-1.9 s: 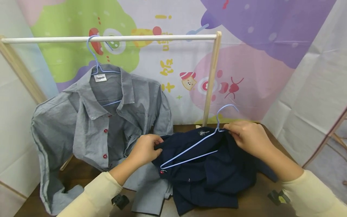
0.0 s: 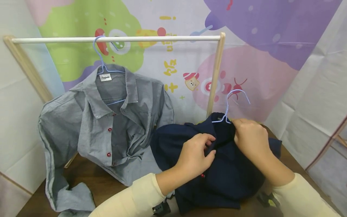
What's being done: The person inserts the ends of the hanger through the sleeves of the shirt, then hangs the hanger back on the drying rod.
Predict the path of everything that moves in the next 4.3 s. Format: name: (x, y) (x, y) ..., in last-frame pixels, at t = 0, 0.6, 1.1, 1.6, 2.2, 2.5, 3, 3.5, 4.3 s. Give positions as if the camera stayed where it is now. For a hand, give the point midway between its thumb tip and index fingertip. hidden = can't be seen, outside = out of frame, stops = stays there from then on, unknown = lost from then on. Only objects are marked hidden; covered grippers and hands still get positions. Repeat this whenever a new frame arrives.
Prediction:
light blue wire hanger: (224, 123) (236, 121) (239, 119) (234, 120) (220, 126) (220, 124) (220, 122) (215, 123) (209, 122)
left hand: (211, 143) (171, 136) (180, 156) (175, 160) (187, 128) (188, 123) (190, 125) (181, 128) (178, 123)
right hand: (232, 123) (244, 121) (245, 121) (241, 120) (229, 122) (228, 120) (227, 119) (224, 120) (229, 125)

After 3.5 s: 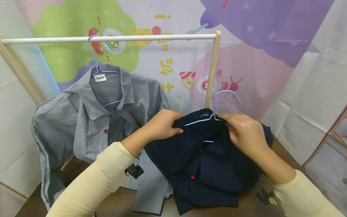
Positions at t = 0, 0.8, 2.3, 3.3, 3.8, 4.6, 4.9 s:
navy shirt with red buttons: (209, 160) (208, 161) (206, 161) (206, 162) (206, 162) (193, 158) hidden
light blue wire hanger: (212, 122) (206, 121) (204, 121) (204, 117) (206, 118) (175, 112) hidden
left hand: (178, 127) (174, 123) (177, 126) (165, 124) (164, 126) (134, 126) unknown
right hand: (221, 119) (226, 123) (227, 122) (232, 120) (232, 120) (228, 120) unknown

